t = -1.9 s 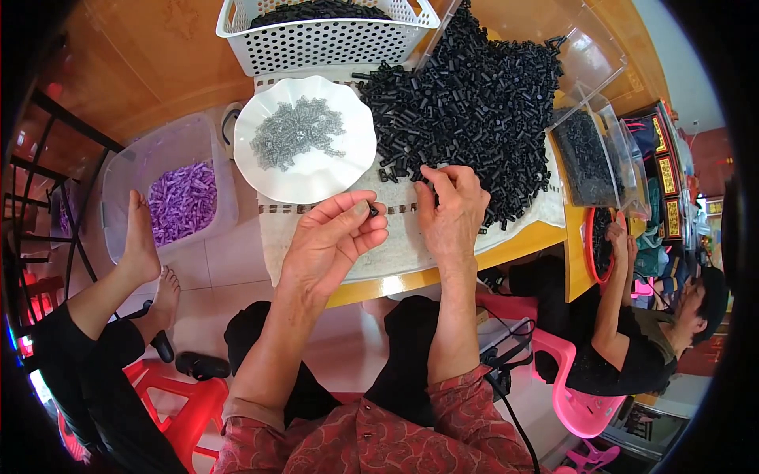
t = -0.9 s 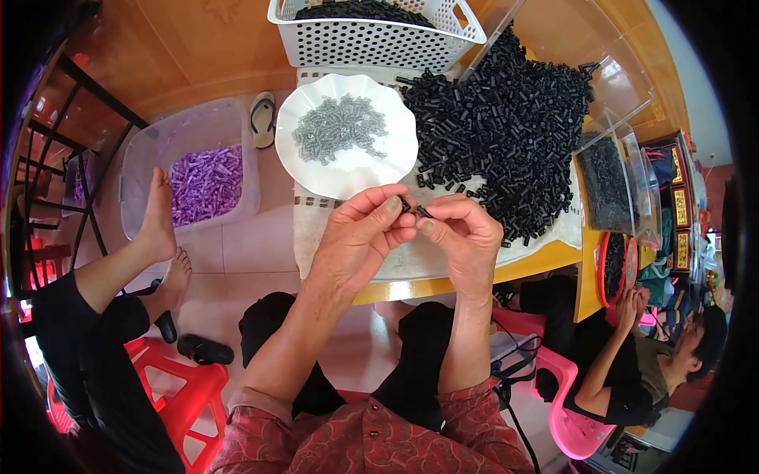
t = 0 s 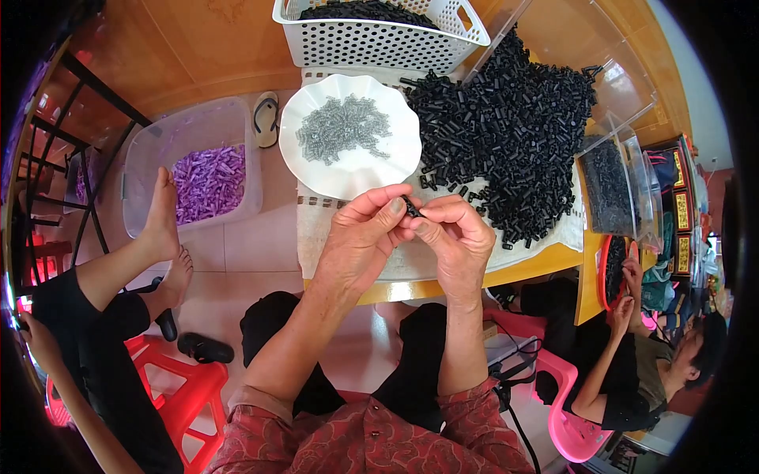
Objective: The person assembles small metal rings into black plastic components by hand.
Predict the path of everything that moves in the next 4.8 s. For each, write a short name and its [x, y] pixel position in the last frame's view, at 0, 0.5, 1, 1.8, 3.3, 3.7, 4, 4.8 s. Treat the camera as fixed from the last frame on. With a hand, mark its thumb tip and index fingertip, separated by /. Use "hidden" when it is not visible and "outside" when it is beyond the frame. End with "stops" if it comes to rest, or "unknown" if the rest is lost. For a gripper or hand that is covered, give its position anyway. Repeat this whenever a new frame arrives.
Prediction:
black plastic housing: [409, 206] [406, 204] [408, 208] [404, 208] [410, 226] [420, 222] [419, 225] [392, 188]
left hand: [393, 202]/[407, 187] [390, 204]/[402, 185] [392, 205]/[405, 190] [393, 202]/[403, 188] [404, 213]/[412, 191] [416, 245]/[425, 198] [415, 248]/[422, 202] [393, 195]/[399, 176]
right hand: [413, 222]/[424, 216] [407, 222]/[421, 217] [408, 223]/[424, 219] [401, 224]/[412, 218] [405, 239]/[421, 198] [414, 235]/[431, 205] [413, 239]/[431, 212] [429, 215]/[450, 179]

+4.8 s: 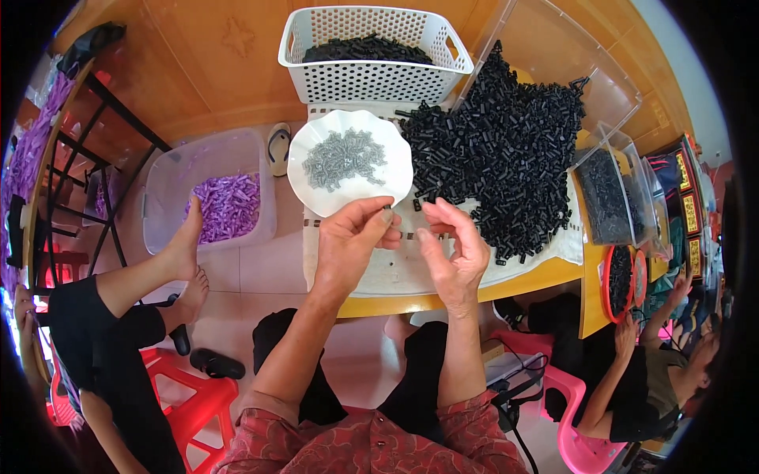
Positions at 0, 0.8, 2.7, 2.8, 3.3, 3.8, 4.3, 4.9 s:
left hand: [388, 216]/[394, 200] [368, 141]/[380, 134] [362, 249]/[375, 239] [360, 248]/[373, 237] [369, 259]/[385, 240] [360, 250]/[375, 239] [372, 244]/[387, 234] [382, 235]/[390, 223]
right hand: [422, 234]/[439, 199] [467, 214]/[475, 202] [477, 212]/[483, 202] [478, 212]/[484, 202] [473, 212]/[479, 202] [476, 211]/[481, 201] [475, 217]/[483, 201] [427, 231]/[437, 206]

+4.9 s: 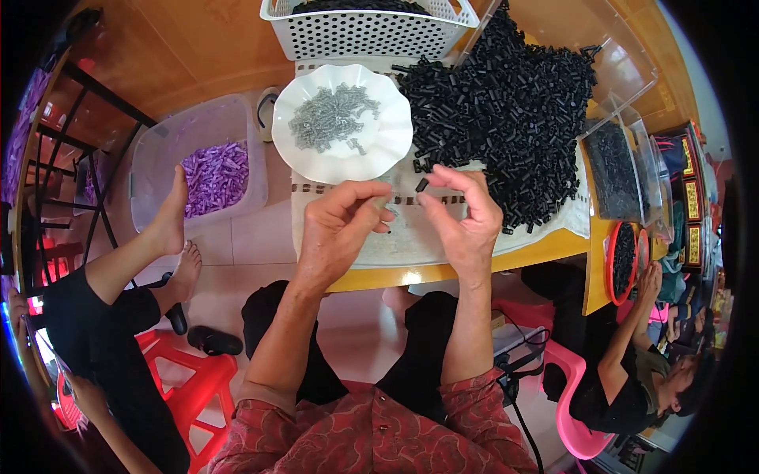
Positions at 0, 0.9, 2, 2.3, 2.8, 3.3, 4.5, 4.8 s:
black plastic housing: [422, 185] [370, 189] [371, 192] [374, 193] [382, 198] [389, 202] [387, 201] [395, 205]
left hand: [379, 200]/[388, 187] [364, 200]/[373, 176] [351, 185]/[371, 178] [356, 187]/[372, 178] [365, 192]/[381, 184] [375, 198]/[388, 190] [369, 195]/[388, 185] [384, 208]/[393, 187]
right hand: [429, 196]/[440, 169] [423, 204]/[425, 189] [391, 216]/[393, 206] [400, 212]/[402, 208] [404, 214]/[407, 200] [403, 213]/[408, 201] [403, 213]/[404, 199] [409, 209]/[409, 194]

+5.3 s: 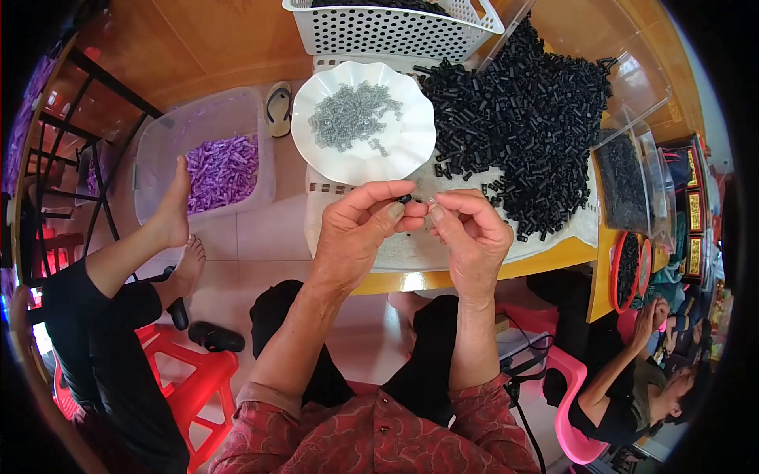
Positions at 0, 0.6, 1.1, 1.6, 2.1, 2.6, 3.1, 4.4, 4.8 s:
black plastic housing: [404, 198] [406, 202] [405, 200] [413, 208] [399, 208] [415, 216] [416, 211] [407, 202] [410, 205]
small metal spring ring: [432, 204] [429, 205] [415, 209] hidden hidden hidden hidden hidden hidden
black plastic plunger insert: hidden hidden hidden hidden hidden hidden [448, 198] [416, 210] [417, 211]
left hand: [398, 208]/[410, 182] [397, 210]/[411, 185] [393, 205]/[404, 183] [403, 210]/[413, 189] [387, 207]/[399, 190] [404, 214]/[416, 199] [405, 215]/[418, 193] [393, 206]/[404, 183] [400, 211]/[408, 189]
right hand: [436, 213]/[438, 198] [437, 215]/[438, 204] [425, 217]/[425, 209] [426, 218]/[428, 211] [443, 206]/[447, 199] [484, 191]/[486, 183] [454, 201]/[456, 187] [424, 221]/[423, 205] [422, 221]/[427, 211]

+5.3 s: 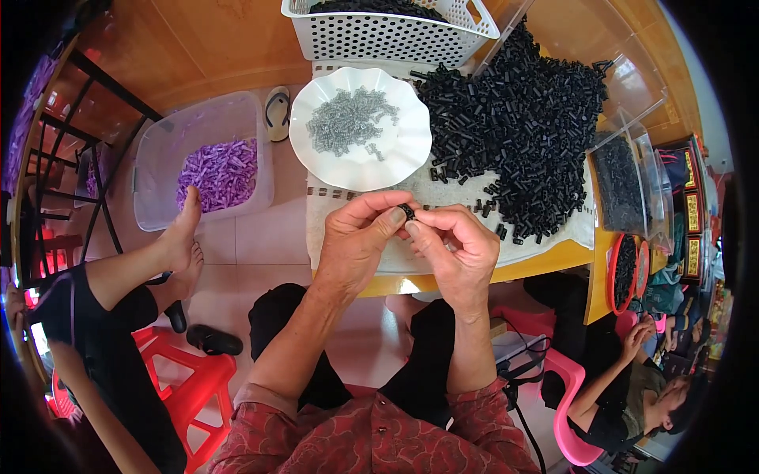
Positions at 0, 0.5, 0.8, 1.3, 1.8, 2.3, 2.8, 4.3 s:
black plastic housing: [407, 211] [411, 219] [412, 222] [421, 223] [413, 216] [404, 160] hidden hidden
left hand: [399, 215]/[405, 194] [402, 216]/[411, 186] [404, 219]/[413, 187] [415, 245]/[418, 198] [408, 220]/[412, 186] [393, 157]/[400, 145] [418, 45]/[414, 40] [397, 229]/[394, 225]
right hand: [410, 227]/[419, 218] [409, 235]/[424, 199] [407, 239]/[418, 207] [415, 238]/[431, 214] [410, 233]/[420, 201] [499, 196]/[505, 181] [504, 199]/[511, 190] [442, 208]/[442, 205]

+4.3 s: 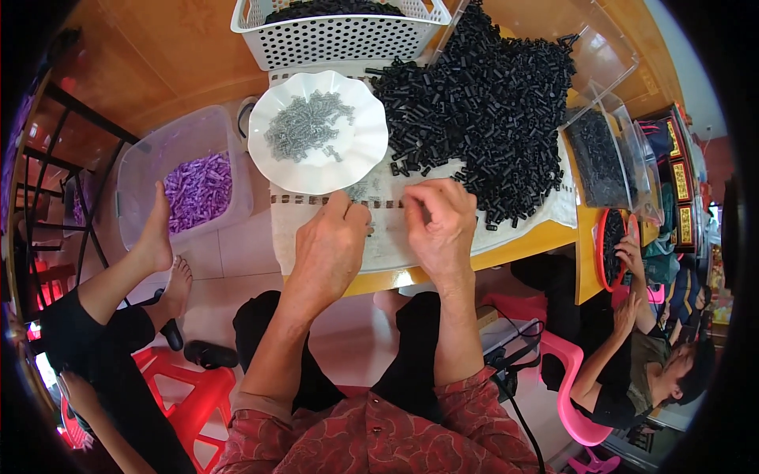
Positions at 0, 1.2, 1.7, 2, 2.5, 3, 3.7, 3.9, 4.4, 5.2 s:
black plastic housing: hidden [418, 173] [384, 202] [383, 201] [392, 204] [379, 203] [374, 208] [378, 208] [376, 205] [375, 202]
left hand: [364, 227]/[360, 224] [360, 213]/[370, 208] [357, 203]/[365, 193] [356, 202]/[365, 192] [357, 198]/[367, 191] [364, 203]/[374, 194] [364, 204]/[371, 196] [365, 205]/[371, 199] [378, 217]/[377, 186] [362, 202]/[372, 186]
right hand: [408, 201]/[407, 198] [420, 184]/[427, 177] [389, 211]/[389, 190] [389, 212]/[383, 191] [393, 208]/[390, 196] [388, 208]/[385, 194] [385, 211]/[387, 202] [386, 211]/[388, 204] [387, 206]/[387, 198] [388, 209]/[395, 203]

